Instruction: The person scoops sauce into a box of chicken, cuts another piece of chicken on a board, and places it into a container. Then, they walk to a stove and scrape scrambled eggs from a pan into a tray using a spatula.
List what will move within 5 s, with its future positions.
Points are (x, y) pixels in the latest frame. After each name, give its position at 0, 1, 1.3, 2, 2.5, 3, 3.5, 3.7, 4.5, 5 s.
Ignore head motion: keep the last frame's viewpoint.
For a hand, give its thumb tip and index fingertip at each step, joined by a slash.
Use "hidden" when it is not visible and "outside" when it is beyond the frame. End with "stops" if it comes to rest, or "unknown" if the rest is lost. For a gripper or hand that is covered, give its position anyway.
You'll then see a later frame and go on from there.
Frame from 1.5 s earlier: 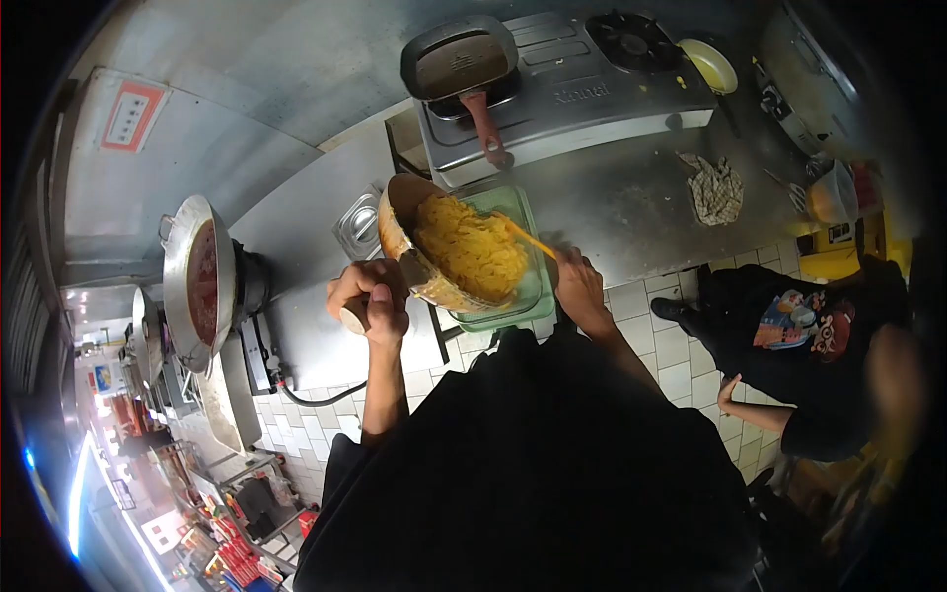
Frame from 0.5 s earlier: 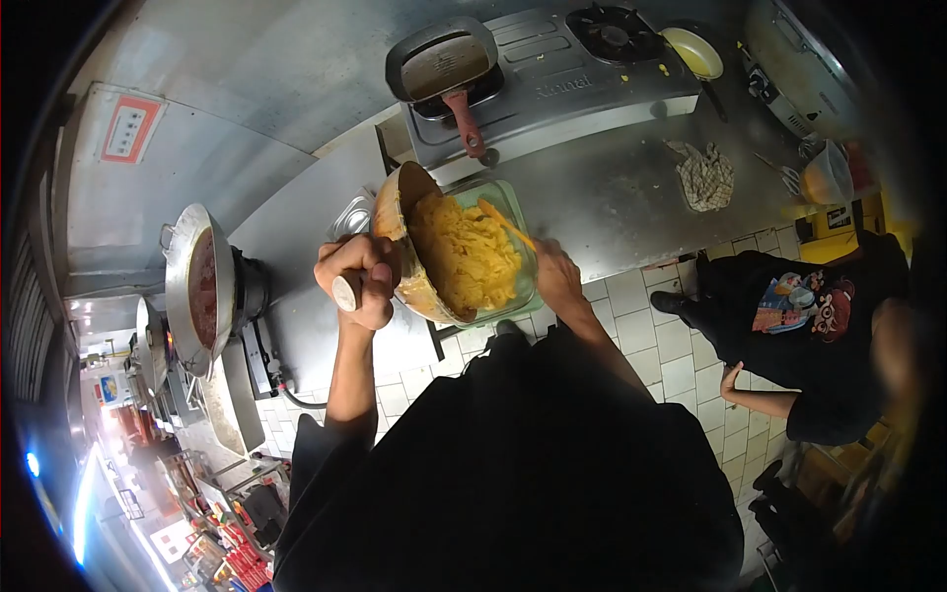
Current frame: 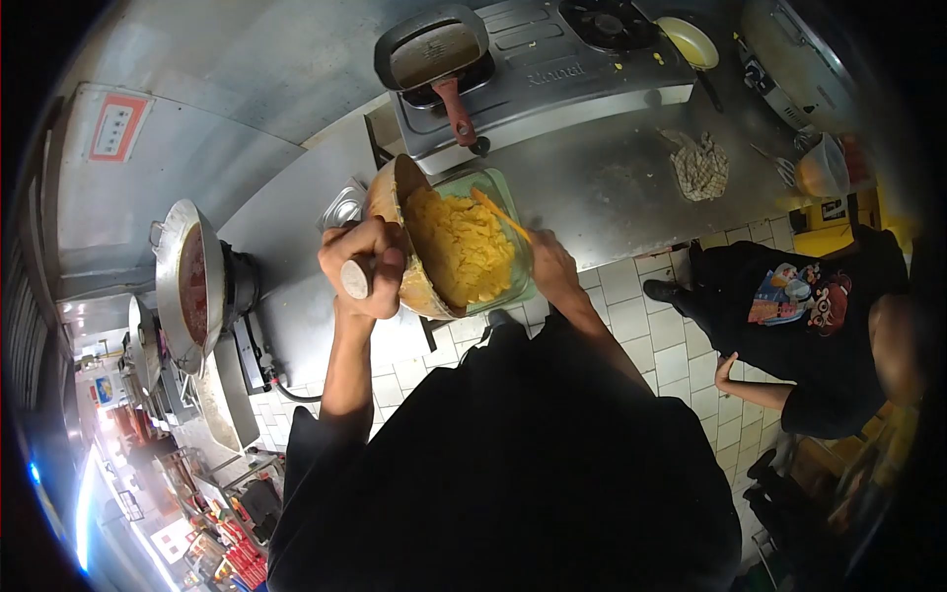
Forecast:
brown pan with wooden handle: (414, 237) (406, 176) (413, 168) (410, 233) (375, 256) (349, 269) (333, 283) (329, 257) (357, 206) (379, 199)
orange spatula: (503, 216) (502, 215) (503, 210) (464, 243) (467, 242) (466, 211) (391, 238) (374, 215) (445, 278) (444, 283)
left hand: (396, 245)/(372, 262) (432, 234)/(416, 240) (434, 224)/(412, 229) (386, 238)/(367, 246) (327, 228)/(311, 254) (248, 263)/(252, 285) (213, 306)/(222, 306) (276, 295)/(263, 294) (304, 267)/(288, 270) (318, 273)/(303, 277)
right hand: (532, 254)/(529, 231) (537, 251)/(528, 230) (536, 246)/(528, 223) (504, 274)/(490, 252) (511, 272)/(496, 248) (501, 237)/(492, 221) (447, 232)/(456, 240) (416, 216)/(419, 219) (486, 285)/(475, 277) (491, 292)/(472, 280)

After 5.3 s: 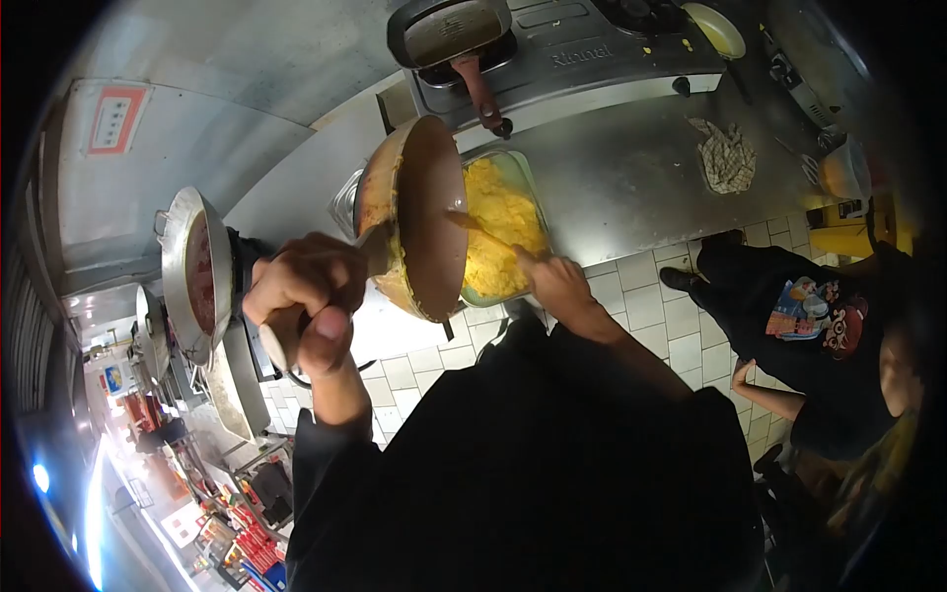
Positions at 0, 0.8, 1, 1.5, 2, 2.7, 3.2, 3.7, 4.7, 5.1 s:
brown pan with wooden handle: (413, 219) (411, 243) (397, 274) (397, 276) (398, 291) (446, 254) (431, 247) (420, 240) (299, 308) (345, 349)
orange spatula: (488, 235) (475, 290) (489, 228) (481, 245) (448, 170) (449, 137) (472, 236) (496, 233) (519, 246) (603, 242)
left hand: (336, 317)/(315, 311) (298, 350)/(286, 337) (335, 399)/(310, 377) (247, 387)/(245, 369) (288, 367)/(281, 352) (238, 313)/(243, 298) (241, 337)/(237, 319) (251, 311)/(244, 298) (178, 391)/(204, 365) (182, 461)/(197, 418)
right hand: (539, 275)/(523, 251) (524, 305)/(502, 290) (534, 272)/(521, 249) (534, 262)/(525, 248) (528, 180)/(512, 159) (505, 143)/(505, 137) (550, 250)/(532, 236) (538, 282)/(523, 248) (551, 282)/(547, 258) (621, 302)/(616, 288)

